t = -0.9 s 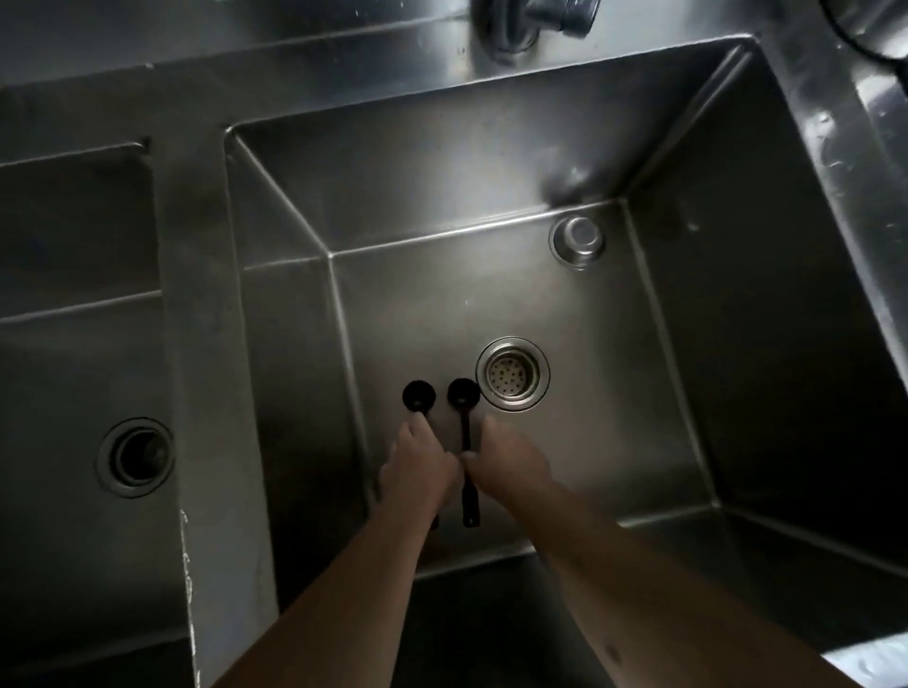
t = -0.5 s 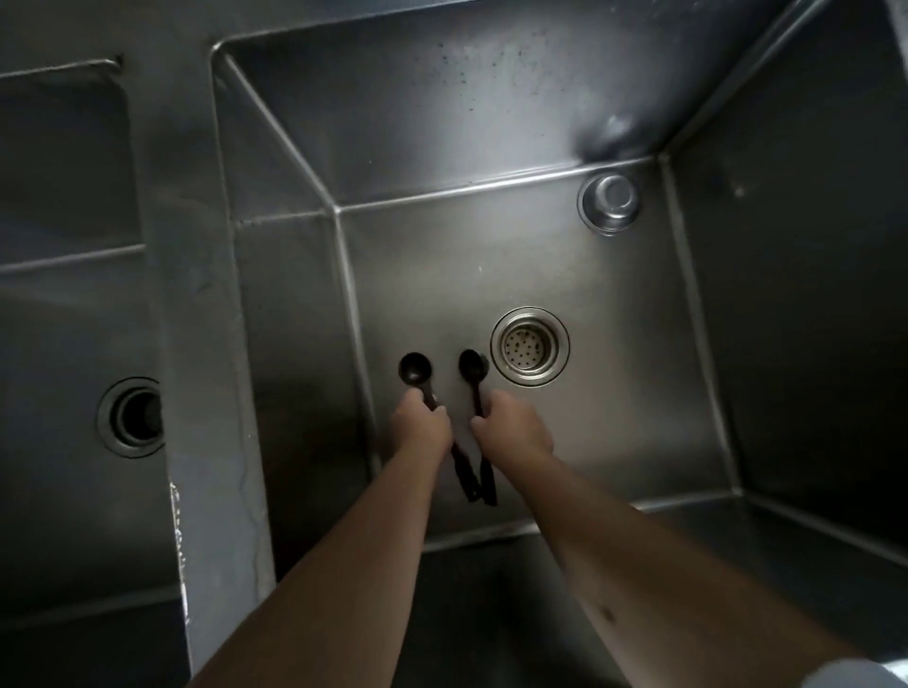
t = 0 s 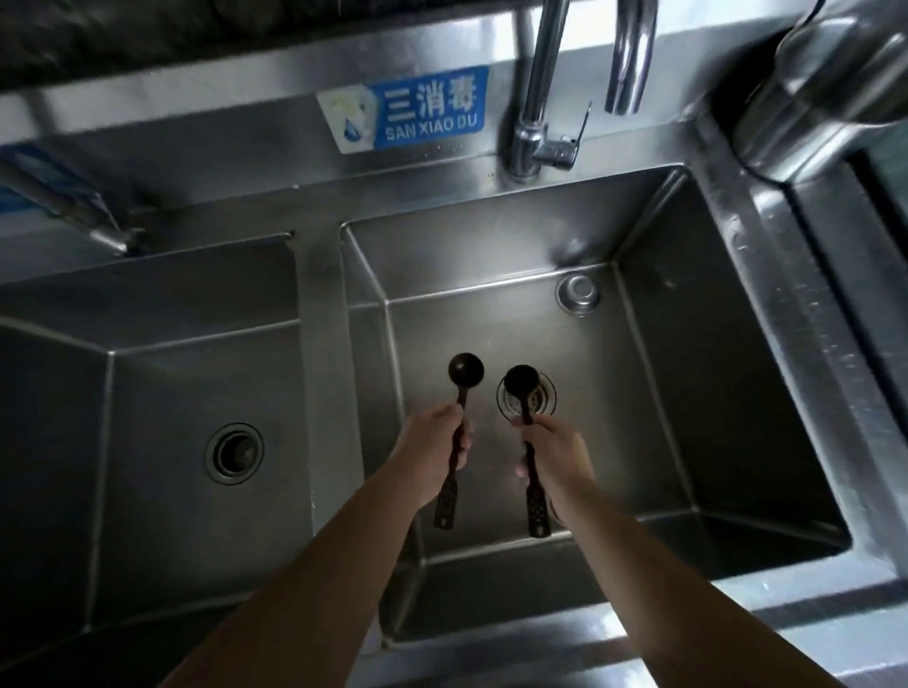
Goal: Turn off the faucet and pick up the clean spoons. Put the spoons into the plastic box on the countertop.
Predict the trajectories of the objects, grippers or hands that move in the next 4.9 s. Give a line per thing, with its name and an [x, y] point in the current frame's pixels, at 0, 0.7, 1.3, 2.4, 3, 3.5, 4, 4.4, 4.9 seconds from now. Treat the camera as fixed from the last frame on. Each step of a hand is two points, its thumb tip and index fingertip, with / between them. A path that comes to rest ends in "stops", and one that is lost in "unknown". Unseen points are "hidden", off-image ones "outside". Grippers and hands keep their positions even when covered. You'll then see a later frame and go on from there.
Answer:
dark brown long-handled spoon: [457, 437] [417, 516] outside hidden hidden hidden hidden hidden hidden
dark brown long-handled spoon: [529, 448] [475, 533] outside hidden hidden hidden hidden hidden hidden
left hand: [459, 415]/[471, 421] [430, 478]/[430, 471] outside unknown
right hand: [522, 432]/[509, 434] [464, 490]/[455, 491] outside unknown

